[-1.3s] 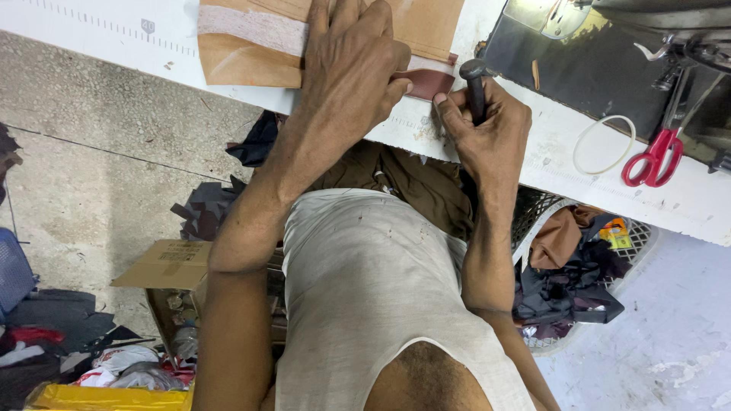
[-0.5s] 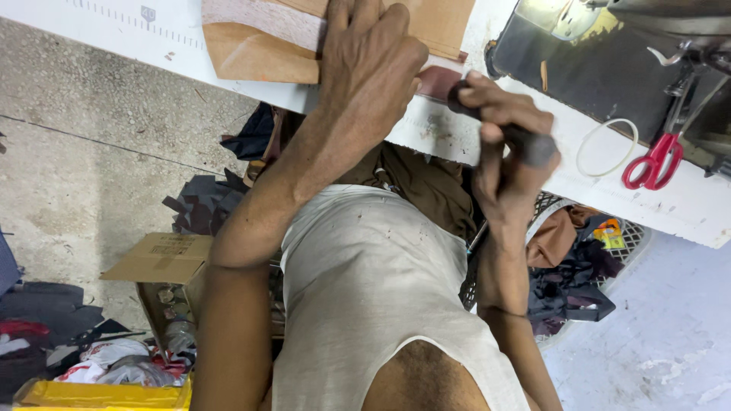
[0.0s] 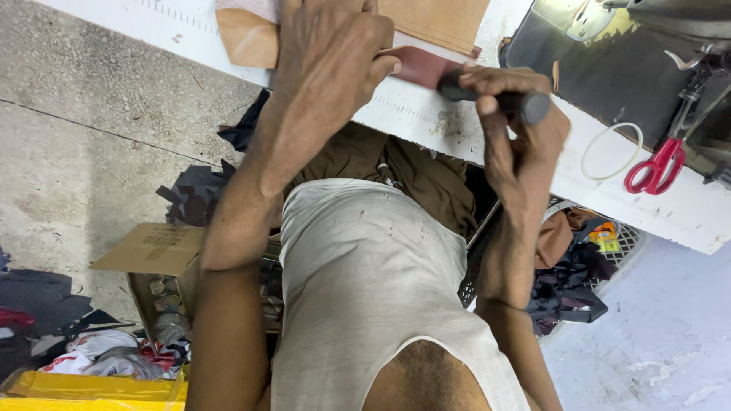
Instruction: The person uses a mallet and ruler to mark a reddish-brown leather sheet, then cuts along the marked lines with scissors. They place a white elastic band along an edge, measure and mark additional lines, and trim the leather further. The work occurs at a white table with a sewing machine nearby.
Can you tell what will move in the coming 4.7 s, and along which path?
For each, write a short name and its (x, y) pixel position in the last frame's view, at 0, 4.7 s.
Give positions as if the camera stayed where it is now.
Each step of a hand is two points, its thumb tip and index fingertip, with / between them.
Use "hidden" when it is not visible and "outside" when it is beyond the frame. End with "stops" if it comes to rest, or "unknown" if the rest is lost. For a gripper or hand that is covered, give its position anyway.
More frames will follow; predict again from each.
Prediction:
black metal mallet: (493, 97) (304, 9)
right hand: (482, 106)/(485, 95) (315, 11)/(323, 7)

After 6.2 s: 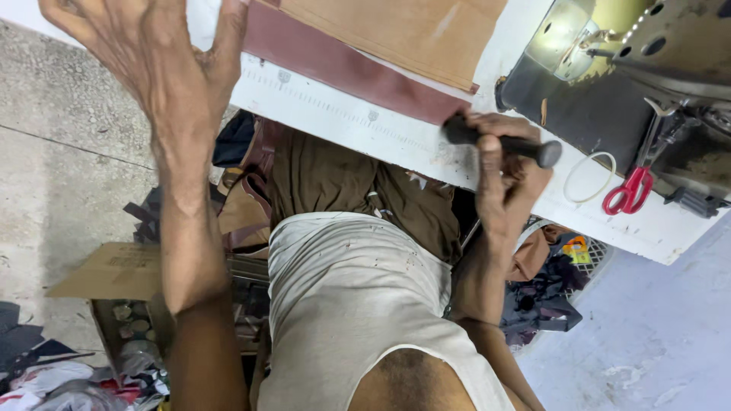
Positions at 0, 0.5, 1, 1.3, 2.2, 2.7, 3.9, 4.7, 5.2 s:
black metal mallet: (500, 140) (624, 129) (613, 133) stops
red-handled scissors: (644, 163) (644, 163) (628, 170) (614, 192) (455, 233) (454, 225) (458, 230) (460, 233) (458, 216)
reddish-brown leather panel: (365, 46) (360, 58) (355, 70) (352, 77) (329, 85) (333, 88) (334, 105) stops
right hand: (490, 136)/(493, 130) (602, 143)/(647, 134) (601, 200)/(619, 195) (595, 225)/(601, 218) (454, 275)/(440, 263) (442, 267)/(442, 254) (453, 271)/(440, 262) (441, 264)/(449, 277) (441, 256)/(442, 252)

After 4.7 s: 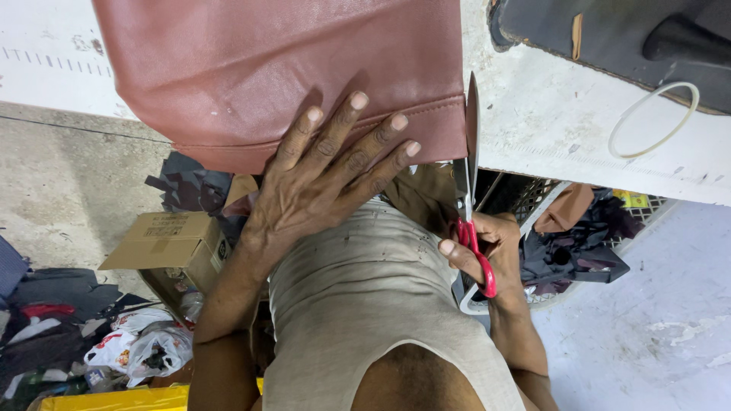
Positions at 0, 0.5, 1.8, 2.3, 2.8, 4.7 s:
red-handled scissors: (467, 208) (464, 188) (459, 187) (487, 211) (463, 207) (450, 163)
reddish-brown leather panel: (286, 69) (285, 67) (287, 77) (312, 71) (312, 68) hidden
left hand: (379, 169)/(414, 145) (381, 172)/(410, 148) (373, 175)/(408, 148) (408, 161)/(439, 126) (410, 154)/(449, 132) unknown
right hand: (445, 245)/(458, 253) (442, 239)/(450, 223) (431, 215)/(449, 228) (473, 255)/(454, 240) (437, 243)/(432, 240) (422, 191)/(432, 207)

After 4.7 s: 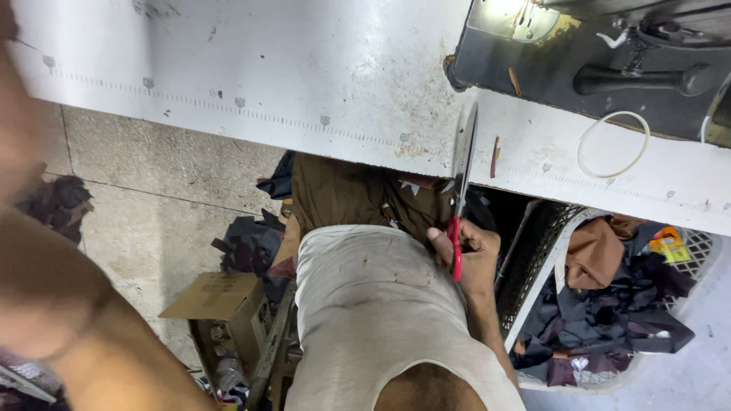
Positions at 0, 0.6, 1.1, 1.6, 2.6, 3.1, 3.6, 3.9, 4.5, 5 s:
red-handled scissors: (459, 205) (464, 191) (482, 232) (493, 239) (482, 233) (474, 234) (453, 237) (498, 243) (471, 255) (466, 206)
reddish-brown leather panel: hidden (210, 39) (312, 73) (323, 90) (312, 92) (131, 144) (296, 28) (308, 87) (310, 93) (306, 93)
right hand: (435, 231)/(446, 247) (438, 219)/(446, 234) (453, 259)/(462, 270) (513, 279)/(496, 287) (477, 269)/(487, 277) (460, 269)/(483, 274) (437, 271)/(451, 276) (477, 267)/(475, 277) (465, 291)/(454, 298) (447, 233)/(439, 247)

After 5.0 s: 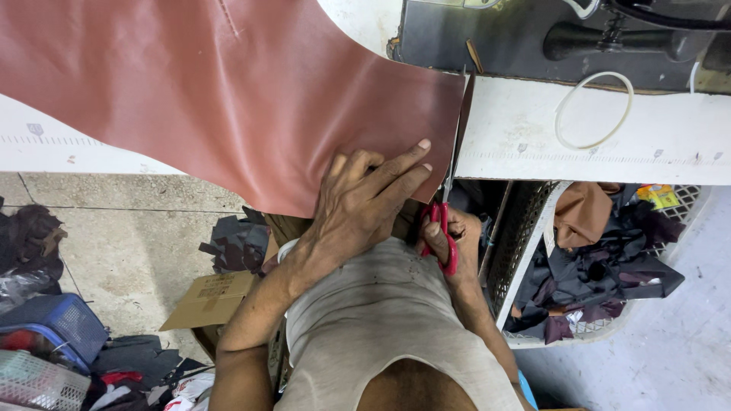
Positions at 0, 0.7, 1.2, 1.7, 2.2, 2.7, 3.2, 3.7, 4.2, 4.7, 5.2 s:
red-handled scissors: (445, 188) (475, 190) (476, 189) (457, 192) (433, 201) (396, 177) (401, 174) (406, 180) (413, 175) (418, 184) (422, 185)
reddish-brown leather panel: (246, 97) (239, 109) (235, 113) (244, 113) (303, 145) (304, 156) (305, 158) (308, 163) (317, 175) (316, 181) (317, 187)
left hand: (399, 185)/(422, 164) (391, 250)/(409, 233) (397, 175)/(390, 154) (289, 43)/(270, 5) (396, 123)/(391, 102) (384, 98)/(378, 87) (394, 104)/(387, 92) (399, 111)/(397, 98) (415, 135)/(406, 119) (416, 143)/(403, 135) (413, 156)/(407, 136)
right hand: (428, 222)/(424, 234) (465, 223)/(457, 231) (461, 222)/(458, 233) (438, 226)/(441, 233) (422, 249)/(409, 229) (382, 229)/(380, 203) (379, 225)/(390, 209) (380, 208)/(397, 216) (389, 228)/(398, 212) (389, 213)/(406, 217) (393, 219)/(410, 216)

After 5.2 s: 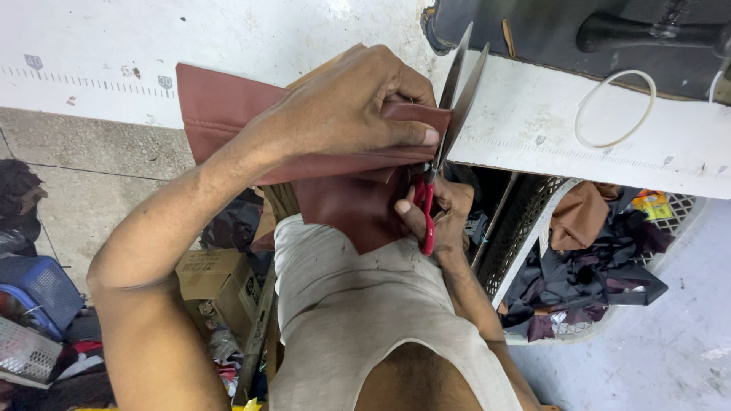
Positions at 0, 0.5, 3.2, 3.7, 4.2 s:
red-handled scissors: (432, 171) (582, 204) (704, 82) stops
reddish-brown leather panel: (326, 162) (352, 169) (248, 33) (247, 26) hidden
left hand: (428, 139)/(423, 119) (273, 148)/(286, 131) (234, 63)/outside unknown
right hand: (398, 205)/(414, 203) (540, 220)/(543, 224) (445, 177)/(436, 167) (356, 110)/(364, 43) (614, 103)/(668, 80)

